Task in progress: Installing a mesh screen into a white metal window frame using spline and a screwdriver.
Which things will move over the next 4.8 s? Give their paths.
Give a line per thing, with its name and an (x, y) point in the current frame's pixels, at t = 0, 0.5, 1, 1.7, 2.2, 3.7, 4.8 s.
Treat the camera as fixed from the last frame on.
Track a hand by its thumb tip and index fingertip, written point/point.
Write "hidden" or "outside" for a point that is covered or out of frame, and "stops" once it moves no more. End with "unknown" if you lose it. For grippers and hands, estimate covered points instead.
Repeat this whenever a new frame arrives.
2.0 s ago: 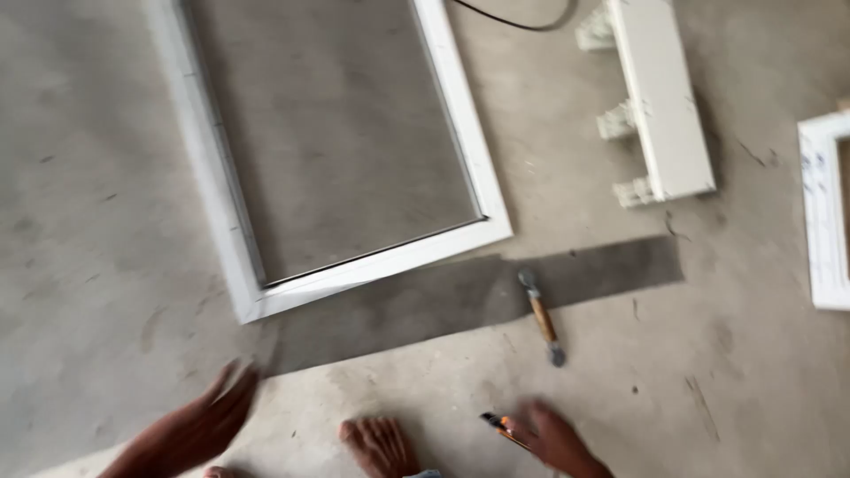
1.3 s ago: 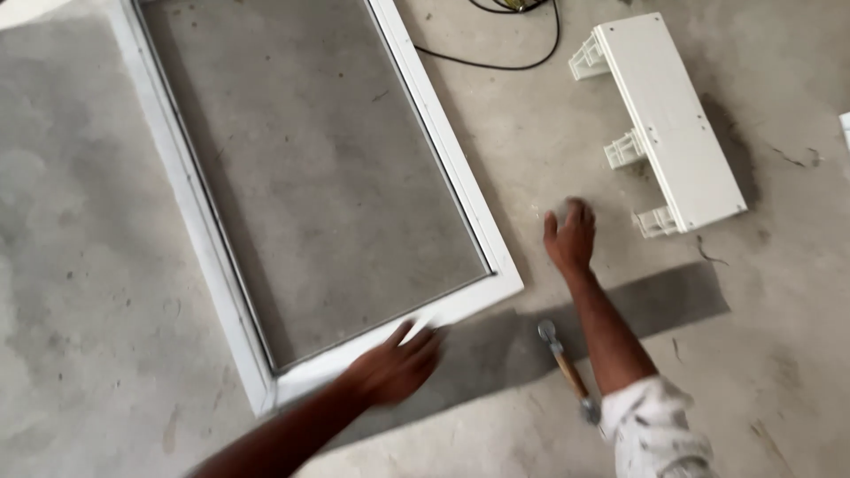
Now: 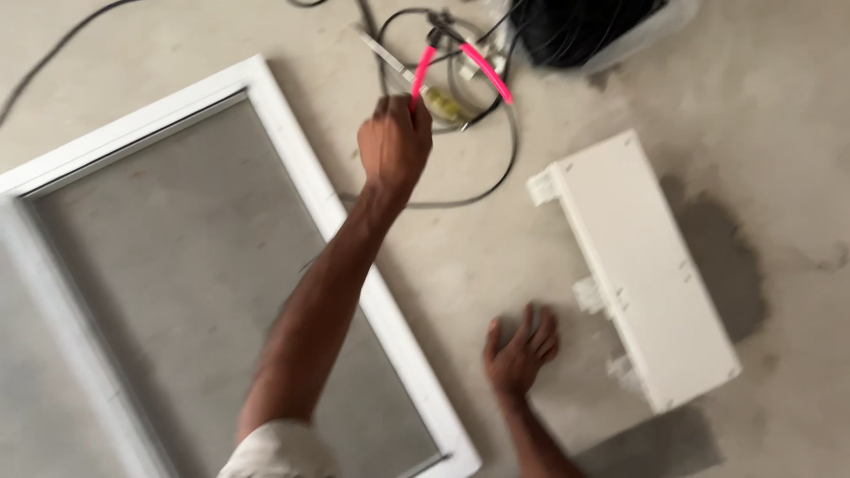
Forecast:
pink-handled cutting pliers: (449, 56) outside outside outside outside outside outside
gray mesh sheet with trailing strip: (644, 449) (644, 449) (644, 449) (644, 449) (644, 449) outside outside
left hand: (414, 108)/(407, 119) outside outside outside outside outside outside
right hand: (492, 323)/(530, 306) (498, 386)/(496, 364) outside outside outside outside outside

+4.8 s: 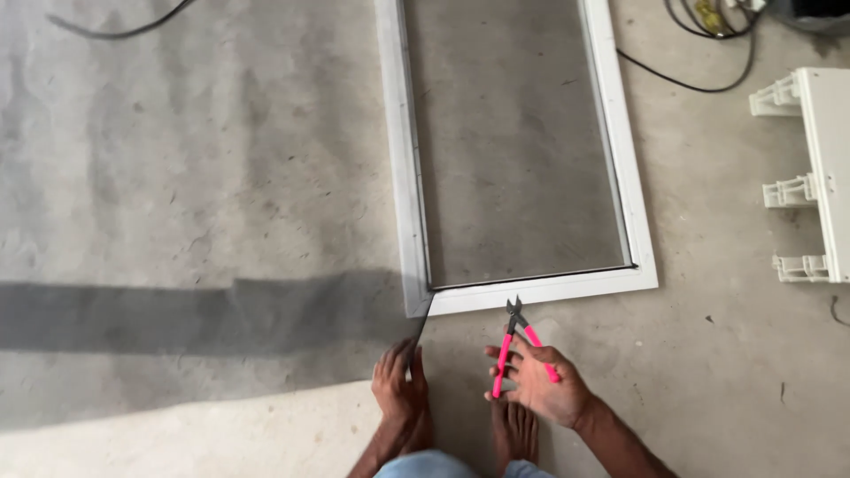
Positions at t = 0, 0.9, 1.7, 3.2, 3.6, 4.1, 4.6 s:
pink-handled cutting pliers: (519, 340) (459, 329) (457, 330) (448, 311) (493, 296) (432, 309) (449, 278)
gray mesh sheet with trailing strip: (219, 279) (234, 240) (239, 240) (228, 229) (224, 208) stops
left hand: (418, 351)/(413, 341) (399, 333)/(398, 329) (402, 332)/(401, 329) (358, 299)/(332, 283) (408, 299)/(403, 285) (387, 282)/(387, 286) (389, 288)/(390, 286)
right hand: (539, 350)/(500, 333) (480, 333)/(440, 336) (473, 334)/(444, 334) (467, 311)/(432, 315) (523, 294)/(471, 293) (457, 301)/(418, 311) (473, 280)/(433, 285)

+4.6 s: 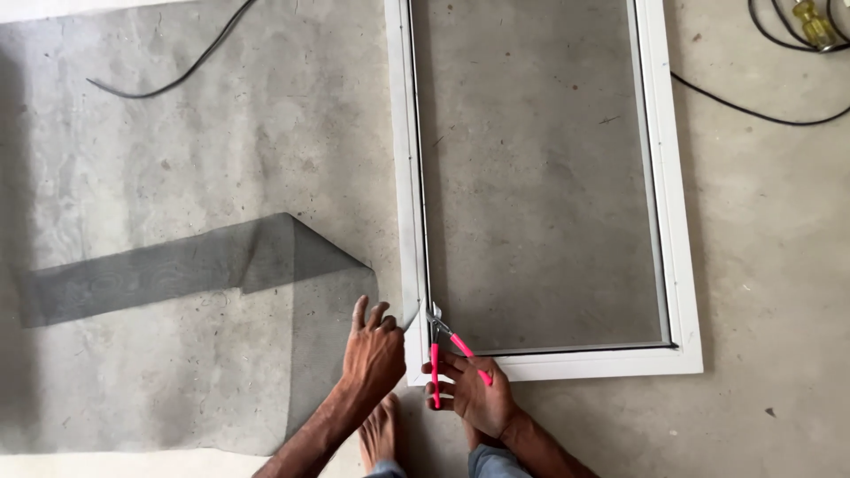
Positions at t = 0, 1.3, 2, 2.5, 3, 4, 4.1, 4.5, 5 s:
pink-handled cutting pliers: (446, 348) (452, 335) (448, 334) (442, 338) (437, 339) (434, 321) (434, 320) (439, 321) (424, 290)
gray mesh sheet with trailing strip: (226, 259) (235, 252) (236, 249) (235, 250) (233, 251) (223, 254) (221, 255) (213, 255) (187, 263)
left hand: (387, 347)/(390, 342) (384, 335)/(380, 334) (383, 337)/(378, 337) (380, 336)/(377, 337) (377, 338)/(375, 338) (373, 335)/(367, 334) (371, 335)/(366, 335) (357, 335)/(355, 337) (319, 309)/(308, 307)
right hand: (472, 355)/(429, 354) (481, 336)/(437, 341) (471, 344)/(442, 343) (455, 336)/(425, 349) (454, 331)/(420, 352) (453, 312)/(418, 336) (452, 312)/(419, 336) (456, 316)/(426, 335) (443, 283)/(410, 308)

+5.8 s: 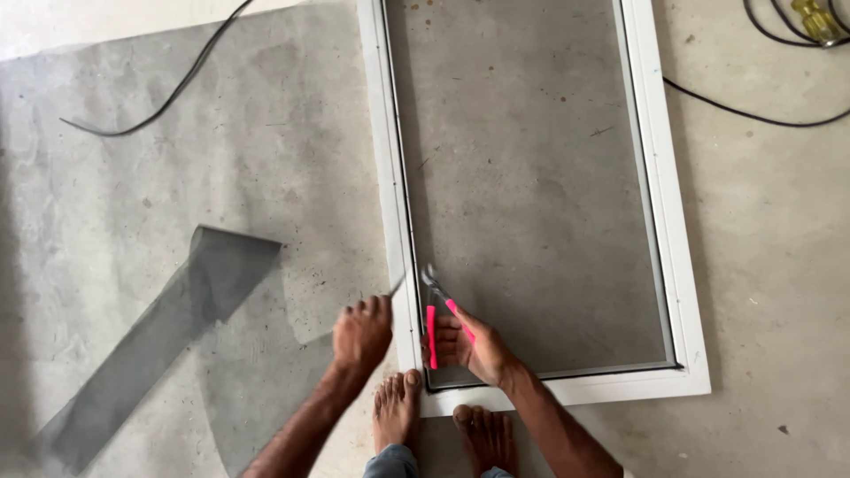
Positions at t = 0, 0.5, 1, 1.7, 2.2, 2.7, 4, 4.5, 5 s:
pink-handled cutting pliers: (440, 311) (422, 282) (428, 291) (429, 279) (430, 278) (425, 264) (461, 205) (483, 173) (407, 152)
gray mesh sheet with trailing strip: (193, 285) (194, 275) (197, 277) (197, 276) (197, 274) (198, 269) (159, 237) (153, 237) (154, 141)
left hand: (377, 321)/(378, 296) (370, 296)/(359, 299) (358, 295)/(349, 303) (359, 296)/(347, 305) (359, 295)/(346, 304) (347, 287)/(335, 296) (241, 233)/(217, 232) (346, 216)/(342, 184) (341, 169)/(330, 176)
right hand: (458, 303)/(426, 326) (439, 270)/(408, 298) (447, 278)/(414, 301) (449, 266)/(419, 295) (447, 266)/(422, 291) (441, 251)/(409, 277) (476, 193)/(442, 216) (492, 153)/(475, 182) (419, 132)/(406, 163)

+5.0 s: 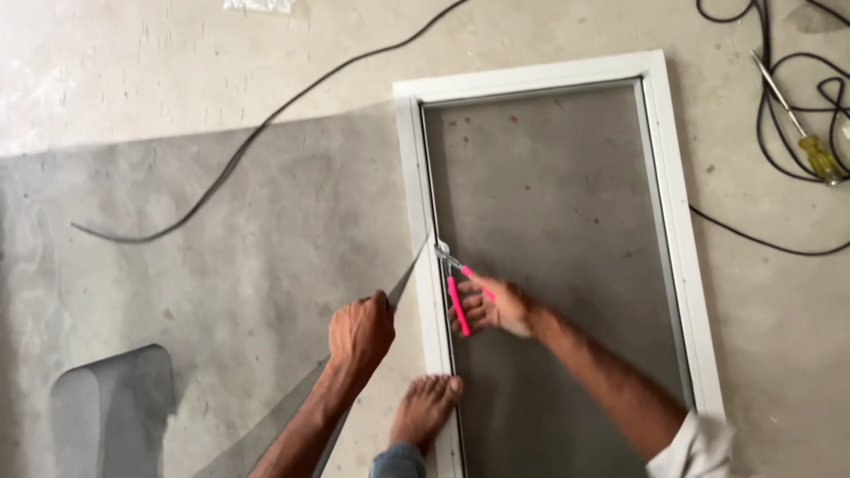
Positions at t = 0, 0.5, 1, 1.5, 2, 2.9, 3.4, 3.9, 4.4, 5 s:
pink-handled cutting pliers: (458, 284) (455, 260) (449, 263) (453, 257) (455, 242) (436, 155) (439, 141) (436, 145) (435, 149) (433, 155)
gray mesh sheet with trailing strip: (193, 305) (223, 256) (211, 250) (216, 254) (211, 256) (190, 241) (189, 237) (190, 237) (189, 239) (191, 244)
left hand: (392, 307)/(380, 313) (395, 295)/(383, 301) (380, 302)/(380, 298) (379, 313)/(383, 300) (350, 293)/(351, 287) (302, 279)/(288, 293) (297, 280)/(280, 297) (290, 280)/(276, 294) (284, 285)/(269, 292) (344, 322)/(330, 323)
right hand: (474, 269)/(454, 291) (473, 254)/(443, 269) (469, 251)/(437, 273) (471, 246)/(438, 267) (474, 233)/(444, 253) (448, 138)/(421, 166) (450, 125)/(426, 154) (448, 133)/(428, 159) (447, 132)/(424, 160) (448, 141)/(420, 164)

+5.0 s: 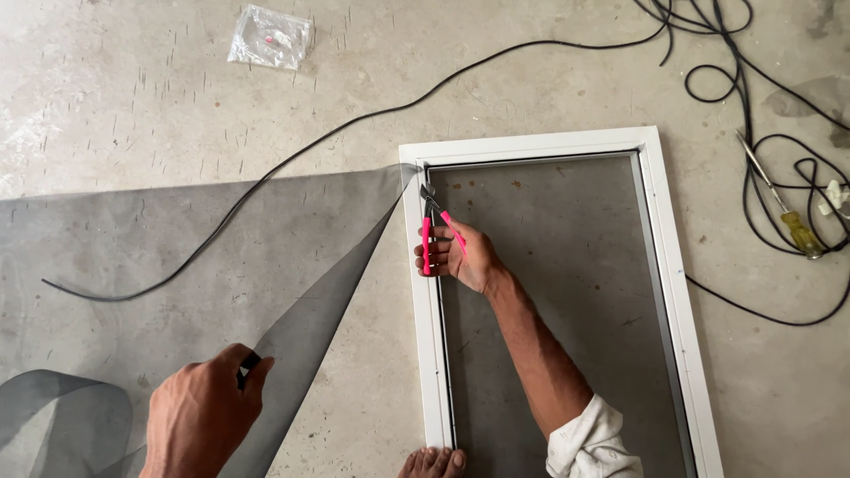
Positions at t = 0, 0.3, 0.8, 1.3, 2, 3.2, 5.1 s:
pink-handled cutting pliers: (434, 226) (434, 213) (434, 220) (487, 225) (718, 378) outside outside
gray mesh sheet with trailing strip: (173, 319) (177, 322) (153, 335) (124, 360) outside outside hidden
white window frame with screen: (558, 341) (558, 341) (558, 341) (558, 341) (558, 341) (558, 341) (326, 282)
left hand: (335, 400)/(319, 401) (465, 461)/(458, 447) (457, 462)/(458, 441) (438, 456)/(449, 431) outside outside outside
right hand: (451, 213)/(421, 233) (448, 204)/(422, 226) (446, 203)/(418, 223) (504, 221)/(487, 225) (734, 401)/(726, 395) outside outside

